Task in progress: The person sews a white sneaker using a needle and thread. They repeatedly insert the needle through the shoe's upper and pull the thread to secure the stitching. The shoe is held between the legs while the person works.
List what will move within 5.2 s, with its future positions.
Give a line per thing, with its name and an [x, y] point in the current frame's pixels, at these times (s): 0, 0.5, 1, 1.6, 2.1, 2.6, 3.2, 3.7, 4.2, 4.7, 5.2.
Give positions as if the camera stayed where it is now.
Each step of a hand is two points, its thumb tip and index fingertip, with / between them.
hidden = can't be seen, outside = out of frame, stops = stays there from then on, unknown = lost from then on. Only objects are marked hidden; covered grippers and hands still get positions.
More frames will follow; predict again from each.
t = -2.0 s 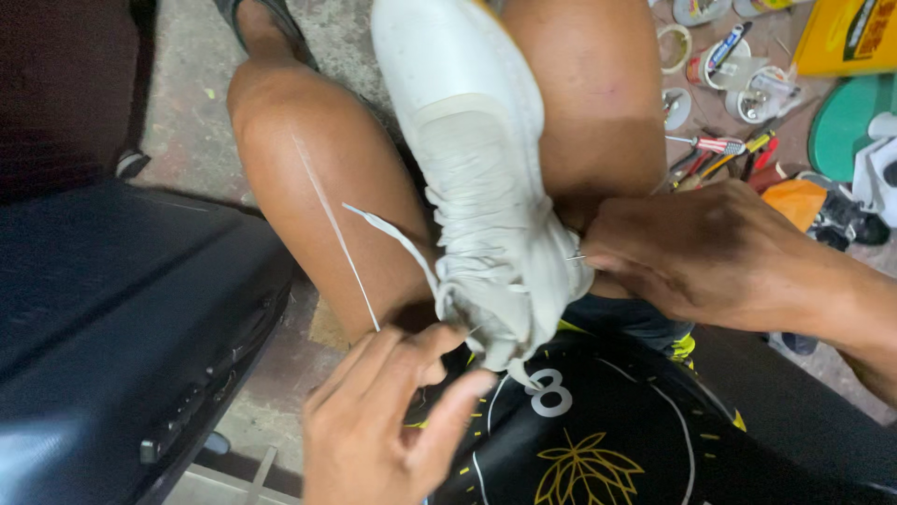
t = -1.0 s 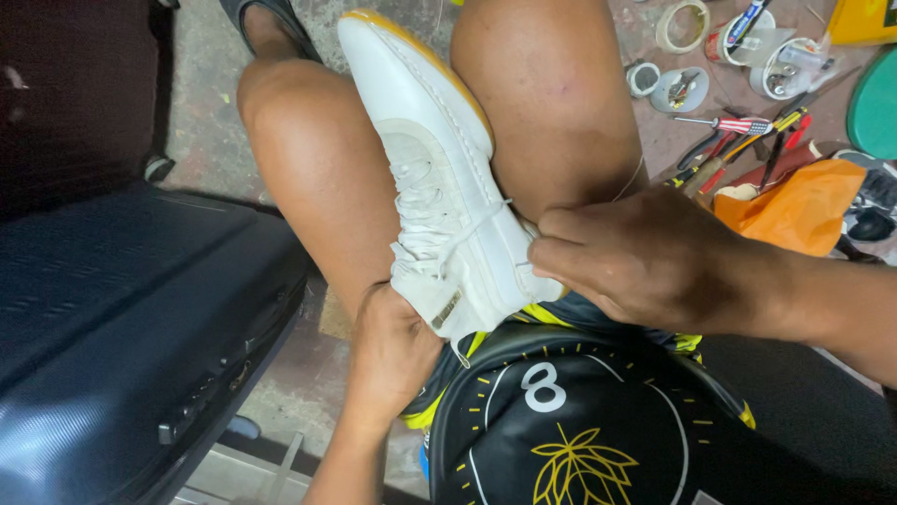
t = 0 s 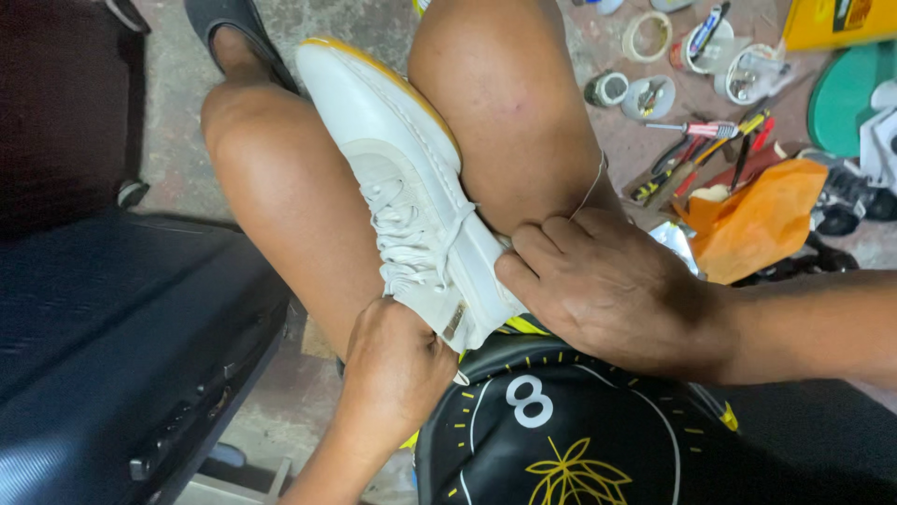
white sneaker with gum sole: [413, 196] [408, 200] [400, 211] [387, 197] [398, 188] [404, 195] [398, 194] [403, 207] [426, 213] [415, 206] [415, 206]
sewing awl needle: hidden hidden [577, 244] [597, 266] [620, 293] hidden hidden [568, 278] [587, 257] [607, 234] [629, 209]
white sewing thread: [594, 182] [567, 220] [538, 259] [562, 207] [552, 326] [502, 246] [490, 195] [457, 189] [477, 140] [488, 244] [536, 248]
left hand: [450, 322]/[460, 313] [443, 318]/[453, 304] [360, 362]/[356, 334] [481, 289]/[473, 282] [493, 324]/[468, 234] [533, 335]/[442, 217] [528, 322]/[433, 204] [352, 353]/[359, 331] [424, 340]/[410, 338] [382, 340]/[365, 366] [354, 341]/[349, 332]
right hand: [534, 295]/[530, 272] [533, 288]/[584, 238] [588, 262]/[611, 231] [531, 369]/[531, 303] [581, 357]/[596, 343] [560, 179]/[546, 166] [573, 286]/[521, 246] [562, 312]/[518, 245] [614, 254]/[548, 191] [509, 226]/[528, 201] [561, 225]/[578, 216]

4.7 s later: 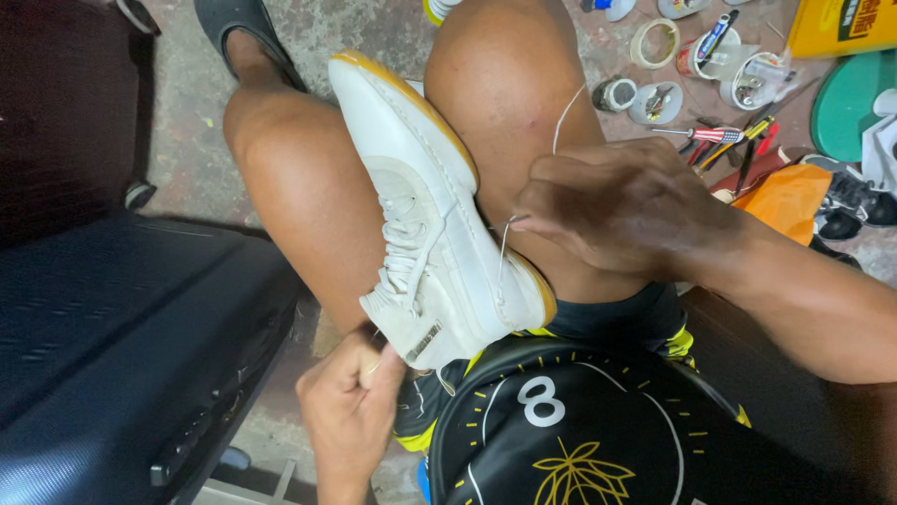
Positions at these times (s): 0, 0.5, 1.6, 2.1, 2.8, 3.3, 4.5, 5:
white sneaker with gum sole: [432, 217] [432, 217] [432, 217] [432, 217] [432, 217] [421, 216] [420, 208] [418, 204]
sewing awl needle: [626, 249] [649, 225] [534, 240] [570, 217] [640, 179] [682, 150] [514, 288] [505, 285]
white sewing thread: [505, 252] [551, 258] [552, 184] [510, 277] [562, 267] [560, 234] stops
left hand: [397, 343]/[378, 368] [370, 344]/[365, 335] [360, 346]/[319, 385] [355, 355]/[323, 387] [266, 368]/[278, 353] [458, 375]/[417, 337] [496, 318]/[486, 292] [492, 317]/[485, 290]
right hand: [526, 237]/[547, 213] [581, 238]/[598, 230] [498, 273]/[529, 278] [542, 260]/[577, 274] [598, 233]/[599, 243] [688, 187]/[653, 175] [564, 311]/[529, 284] [561, 313]/[520, 279]

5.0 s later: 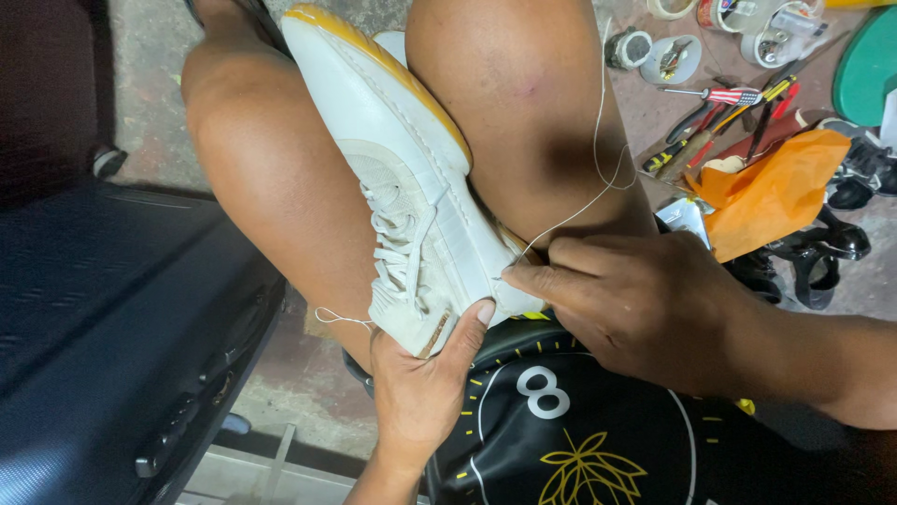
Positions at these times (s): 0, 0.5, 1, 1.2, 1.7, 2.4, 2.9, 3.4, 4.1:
white sneaker with gum sole: [406, 185] [405, 180] [421, 170] [423, 168] [435, 195] [518, 177] [524, 168] [489, 150] [499, 183]
sewing awl needle: [502, 276] [498, 272] [505, 277] [509, 280] [518, 286] [607, 253] [617, 247] [598, 226] hidden
white sewing thread: [561, 224] [561, 224] [561, 224] [561, 224] [289, 350] [363, 352] [424, 401] [402, 408] hidden
left hand: [487, 310]/[480, 280] [484, 307]/[476, 275] [481, 301]/[476, 278] [474, 300]/[474, 275] [420, 382]/[403, 355] [367, 387]/[358, 380] [428, 387]/[419, 379] [405, 385]/[416, 372] [476, 301]/[483, 305]
right hand: [561, 306]/[518, 270] [578, 314]/[519, 266] [536, 307]/[518, 287] [529, 303]/[521, 291] [541, 315]/[533, 281] [591, 274]/[584, 257] [599, 268]/[594, 256] [575, 252]/[560, 238] [542, 249]/[529, 237]

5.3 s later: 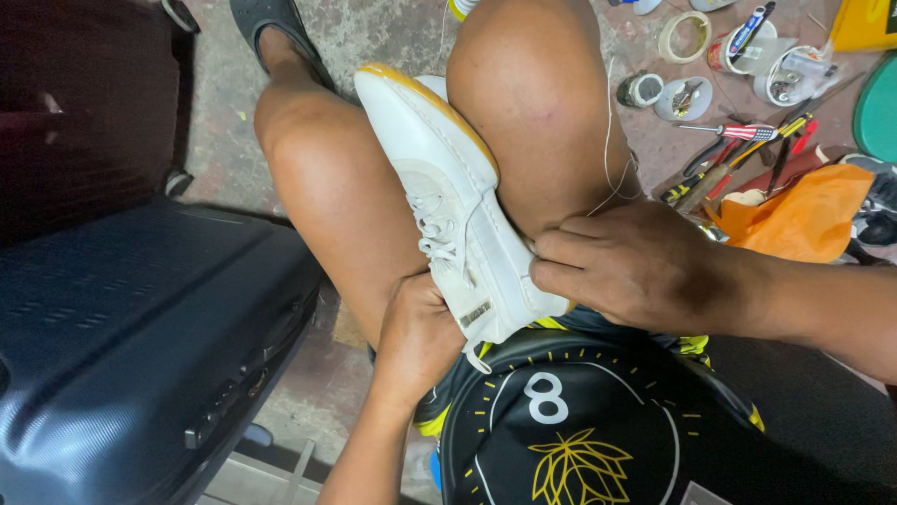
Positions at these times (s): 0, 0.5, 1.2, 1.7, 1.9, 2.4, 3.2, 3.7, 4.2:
white sneaker with gum sole: [455, 210] [445, 200] [442, 203] [435, 214] [433, 214] [435, 205] [436, 190] [421, 202] [433, 211]
sewing awl needle: hidden hidden hidden hidden hidden hidden hidden [645, 182] [620, 271]
white sewing thread: [611, 189] [607, 192] [601, 183] [550, 252] [538, 266] [595, 170] [513, 271] [526, 201] [536, 272]
left hand: [494, 300]/[499, 282] [475, 301]/[481, 297] [474, 308]/[479, 302] [421, 329]/[417, 314] [426, 334]/[407, 322] [482, 300]/[481, 285] [564, 342]/[478, 218] [566, 338]/[465, 210] [377, 350]/[374, 328]
right hand: [568, 299]/[553, 283] [565, 298]/[548, 279] [536, 293]/[565, 266] [574, 261]/[622, 220] [569, 298]/[595, 251] [549, 335]/[528, 274] [535, 274]/[525, 241] [645, 226]/[616, 195] [617, 293]/[570, 235]

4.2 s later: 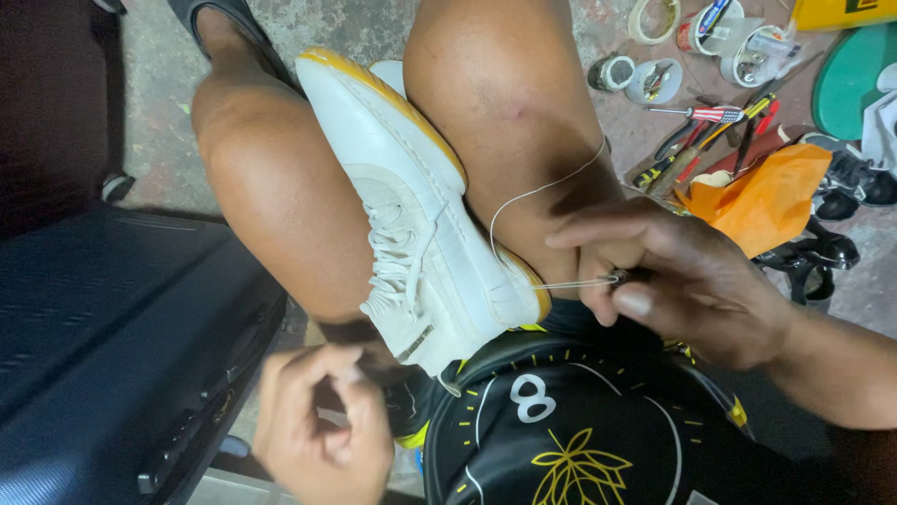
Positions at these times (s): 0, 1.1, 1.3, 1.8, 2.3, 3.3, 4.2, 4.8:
sewing awl needle: [614, 278] [518, 291] [531, 287] [519, 281] [506, 275] [575, 269] [498, 219] [549, 170]
white sewing thread: [526, 281] [502, 187] [338, 354] [484, 246] [542, 196] [532, 289] [544, 172] [520, 252]
left hand: [357, 367]/[352, 343] [449, 364]/[398, 409] [277, 383]/[280, 447] [401, 351]/[355, 327] [377, 355]/[363, 389] [393, 348]/[372, 342] [393, 350]/[371, 384] [292, 348]/[295, 338]
right hand: [611, 300]/[562, 241] [490, 333]/[492, 261] [490, 327]/[496, 255] [572, 323]/[509, 232] [531, 278]/[517, 257] [537, 296]/[559, 295] [483, 254]/[500, 274] [539, 223]/[542, 241]

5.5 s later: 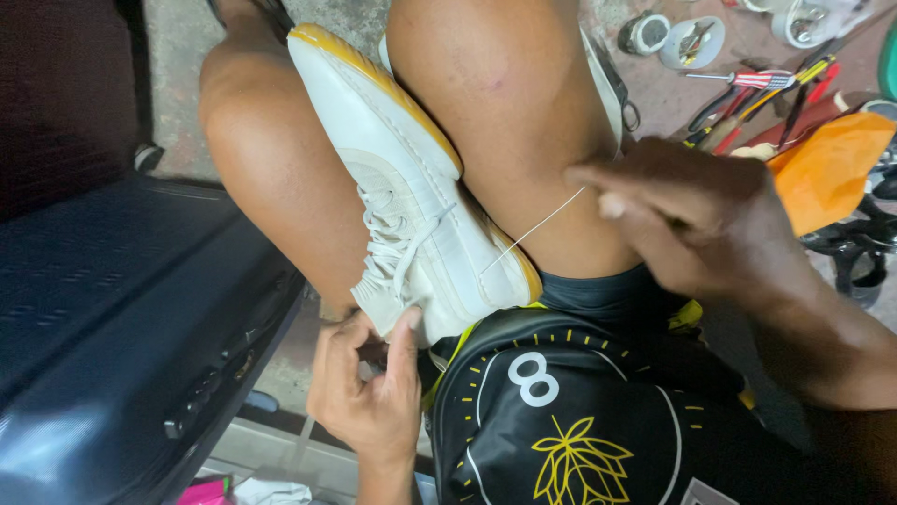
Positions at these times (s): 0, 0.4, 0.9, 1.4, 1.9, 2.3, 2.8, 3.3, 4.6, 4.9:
white sneaker with gum sole: [404, 194] [417, 213] [408, 225] [401, 200] [402, 199] [400, 194] [404, 189] [407, 181] [510, 170] [460, 192]
sewing awl needle: [527, 249] [525, 297] [512, 301] [505, 276] [502, 273] [502, 271] [488, 268] hidden [591, 247] [539, 266]
white sewing thread: [533, 231] [569, 212] [569, 212] [569, 212] [569, 212] [569, 212] [569, 212] [569, 212] [308, 365] [350, 350]
left hand: [414, 310]/[378, 318] [389, 368]/[377, 382] [463, 343]/[442, 321] [480, 303]/[466, 281] [477, 302]/[462, 278] [478, 301]/[465, 282] [477, 298]/[467, 279] [472, 294]/[462, 271] [347, 467]/[352, 460] [415, 354]/[432, 357]
right hand: [614, 197]/[585, 172] [529, 345]/[538, 285] [522, 337]/[524, 285] [556, 296]/[516, 267] [550, 293]/[509, 263] [545, 296]/[511, 263] [548, 308]/[514, 268] [513, 293]/[510, 278] [581, 270]/[565, 242] [541, 289]/[538, 265]

